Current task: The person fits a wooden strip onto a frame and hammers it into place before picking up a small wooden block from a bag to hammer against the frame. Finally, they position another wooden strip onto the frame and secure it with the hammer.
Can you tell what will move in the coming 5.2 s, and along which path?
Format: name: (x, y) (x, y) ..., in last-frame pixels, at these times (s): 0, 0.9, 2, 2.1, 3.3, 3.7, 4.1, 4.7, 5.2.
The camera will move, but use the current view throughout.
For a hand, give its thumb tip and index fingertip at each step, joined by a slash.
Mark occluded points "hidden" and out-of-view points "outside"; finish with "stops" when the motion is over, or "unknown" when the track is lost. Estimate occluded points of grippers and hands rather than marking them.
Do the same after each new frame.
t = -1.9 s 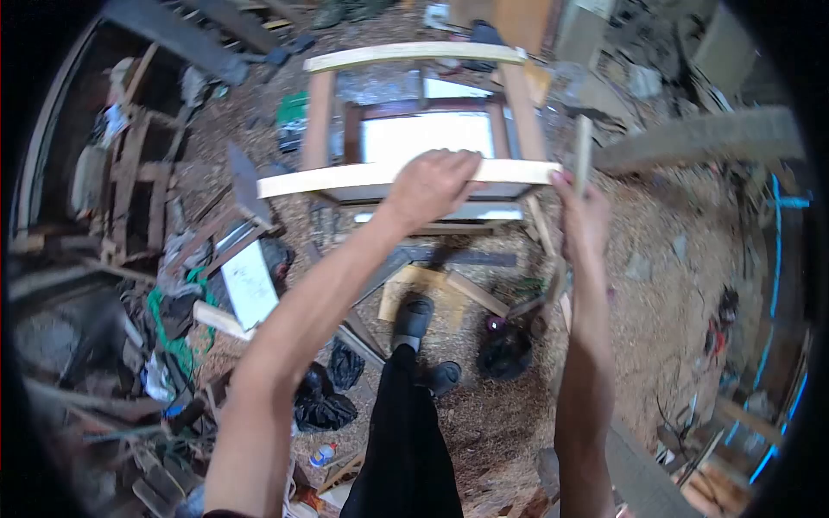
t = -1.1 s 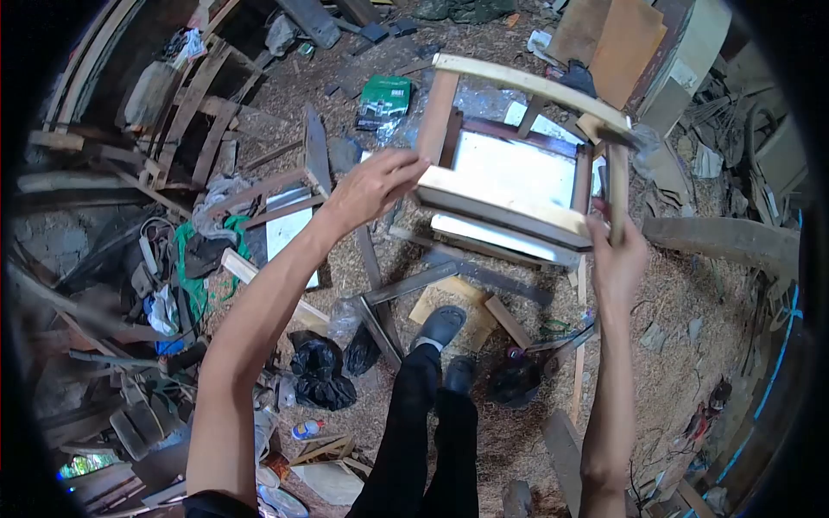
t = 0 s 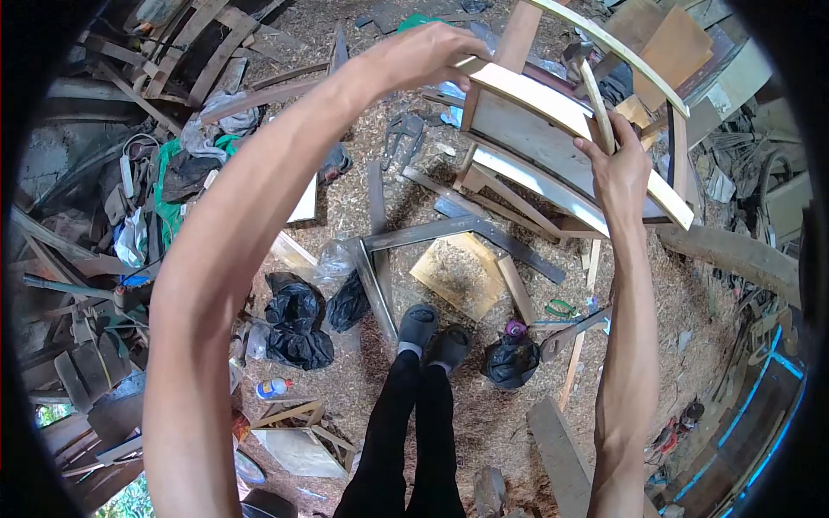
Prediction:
wooden-handled hammer: (598, 110) (592, 105) (460, 357) (432, 368) (286, 301) (289, 302) (284, 318) (306, 318) (301, 311)
pale wooden strip: (576, 118) (559, 107) (582, 119) stops
left hand: (472, 81)/(495, 55) (470, 57)/(465, 70) (366, 407)/(367, 404) (350, 421)/(350, 418) (295, 308)/(294, 307) (295, 310)/(296, 309) (284, 329)/(284, 329) (304, 331)/(311, 327) (303, 322)/(308, 314)
right hand: (582, 135)/(603, 117) (573, 122)/(593, 126) (465, 374)/(477, 366) (436, 384)/(448, 377) (298, 306)/(296, 299) (302, 308)/(300, 299) (292, 326)/(292, 320) (310, 333)/(315, 328) (309, 326)/(312, 320)

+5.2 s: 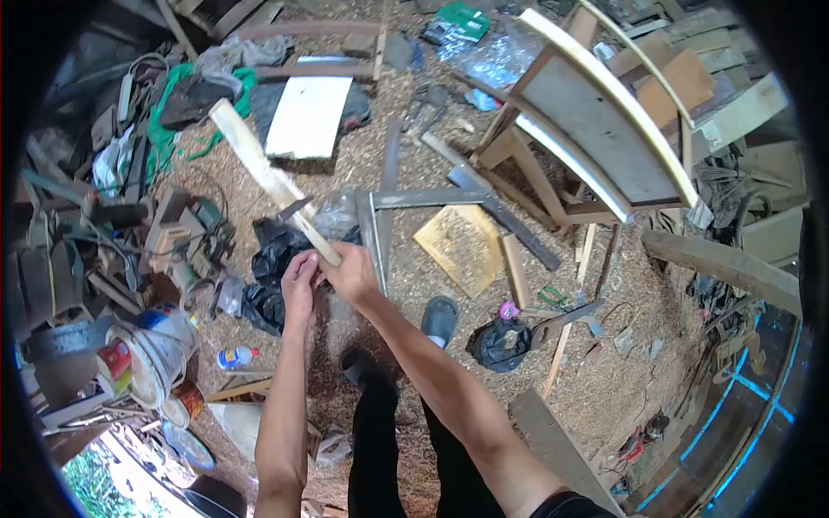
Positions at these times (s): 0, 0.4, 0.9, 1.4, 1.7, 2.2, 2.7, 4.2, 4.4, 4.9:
wooden-handled hammer: (315, 238) (629, 117) (676, 142) (677, 141) (677, 141) (678, 139) (682, 153) (649, 104) stops
pale wooden strip: (622, 96) (622, 96) (632, 110) (632, 115) (634, 115) (630, 113) (637, 125) (626, 101) stops
left hand: (311, 256)/(317, 248) (536, 75)/(525, 68) (582, 44)/(576, 36) (578, 40)/(570, 33) (582, 47)/(573, 40) (579, 50)/(572, 43) (578, 58)/(572, 50) (577, 25)/(574, 17) (578, 24)/(573, 16) (572, 21)/(568, 12)
right hand: (321, 257)/(324, 252) (631, 145)/(632, 138) (670, 151)/(671, 158) (671, 153)/(673, 158) (669, 154)/(672, 159) (669, 154)/(672, 164) (671, 161)/(677, 180) (636, 120)/(644, 118) stops

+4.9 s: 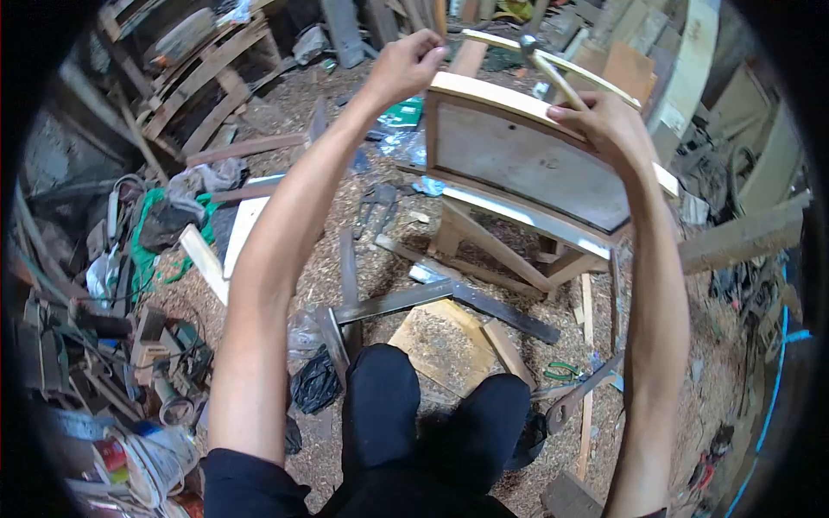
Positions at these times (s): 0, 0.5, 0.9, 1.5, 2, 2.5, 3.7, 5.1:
wooden-handled hammer: (562, 87) (637, 137) (639, 149) (641, 152) (636, 142) (635, 163) (532, 80) (530, 84)
pale wooden strip: (547, 110) (564, 121) (561, 121) (569, 121) (571, 121) (566, 132) (590, 149) (599, 153)
left hand: (443, 51)/(440, 44) (448, 55)/(442, 51) (448, 54)/(440, 48) (461, 60)/(453, 58) (456, 57)/(448, 56) (445, 59)/(435, 59) (464, 57)/(464, 55) (464, 104)/(462, 93)
right hand: (551, 114)/(569, 120) (637, 173)/(642, 160) (633, 184)/(637, 157) (644, 179)/(647, 154) (645, 172)/(649, 147) (654, 185)/(658, 161) (519, 118)/(535, 116) (519, 119)/(536, 115)

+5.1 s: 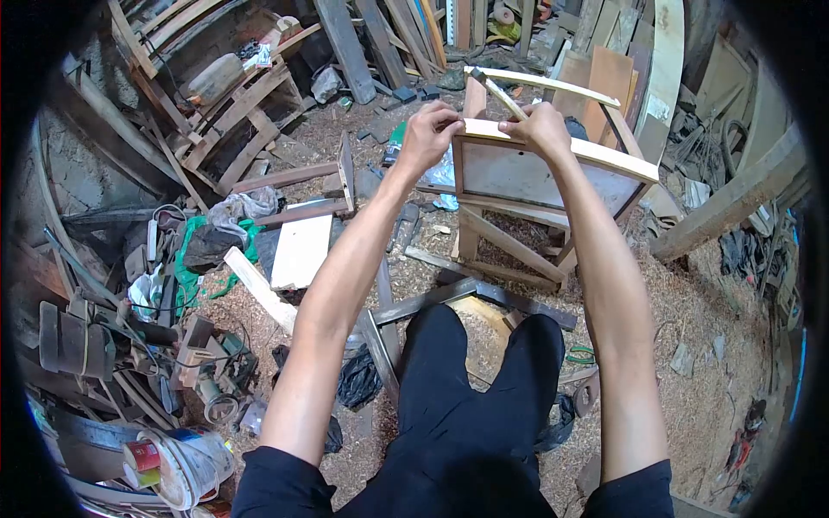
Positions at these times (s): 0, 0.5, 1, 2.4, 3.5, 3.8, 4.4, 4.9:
wooden-handled hammer: (506, 102) (522, 98) (519, 124) (491, 117) (485, 114) (488, 128) (491, 123) (504, 139)
left hand: (461, 124)/(459, 116) (461, 126)/(457, 118) (459, 126)/(456, 120) (458, 126)/(457, 120) (456, 127)/(454, 119) (455, 125)/(453, 118) (455, 125)/(454, 117) (435, 103)/(433, 113)
right hand: (502, 129)/(516, 125) (514, 108)/(522, 103) (520, 143)/(532, 133) (516, 148)/(502, 127) (514, 152)/(500, 128) (511, 155)/(499, 131) (513, 155)/(505, 124) (515, 162)/(517, 152)

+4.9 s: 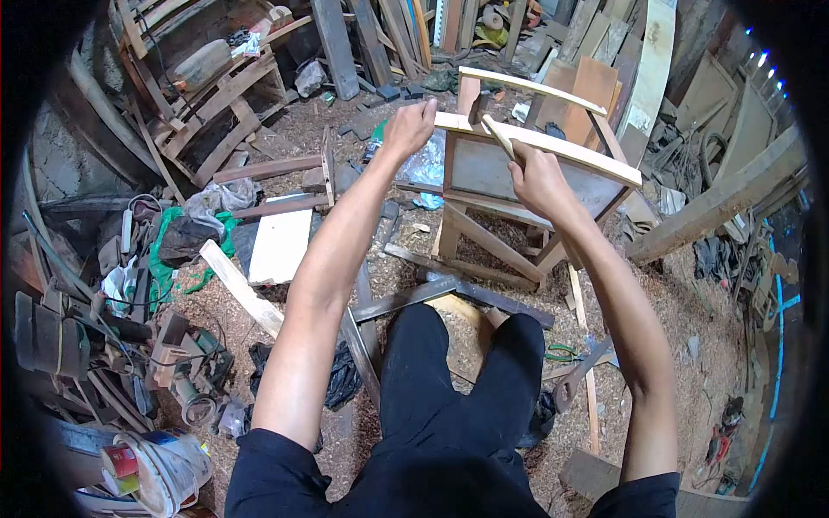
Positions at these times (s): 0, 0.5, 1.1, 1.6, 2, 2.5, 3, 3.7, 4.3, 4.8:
wooden-handled hammer: (501, 139) (478, 119) (479, 117) (481, 101) (494, 105) (489, 136) (496, 113) (487, 127) (480, 131) (489, 129)
right hand: (511, 162)/(513, 152) (501, 147)/(496, 121) (508, 142)/(500, 119) (509, 136)/(501, 121) (508, 134)/(504, 103) (507, 158)/(506, 132) (509, 147)/(507, 119) (503, 154)/(497, 127) (496, 157)/(492, 132) (501, 156)/(501, 126)

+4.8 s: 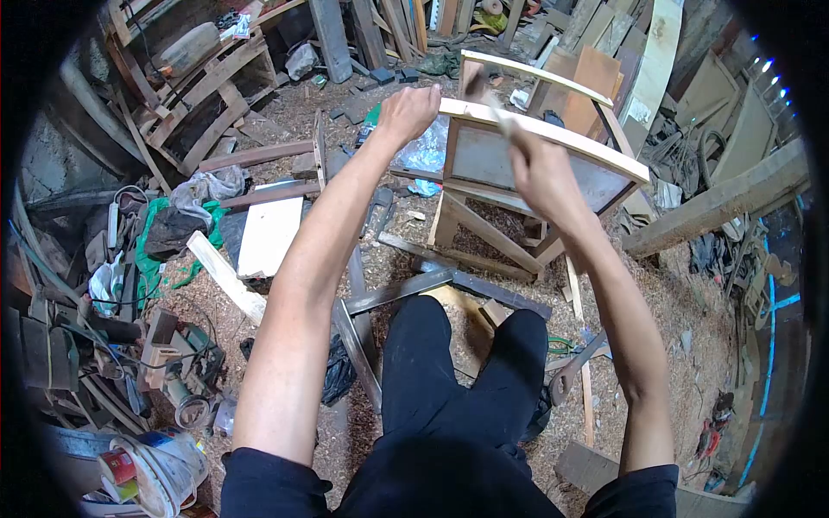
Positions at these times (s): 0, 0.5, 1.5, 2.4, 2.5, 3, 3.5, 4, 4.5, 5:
wooden-handled hammer: (503, 119) (509, 101) (514, 102) (524, 104) (498, 128) (520, 106) (520, 141) (516, 125) (486, 116) (501, 96)
right hand: (514, 148)/(515, 116) (515, 145)/(513, 111) (518, 141)/(522, 109) (515, 144)/(517, 121) (507, 153)/(508, 125) (526, 137)/(530, 108) (515, 141)/(507, 144) (523, 140)/(523, 117) (506, 150)/(500, 119) (513, 140)/(513, 104)

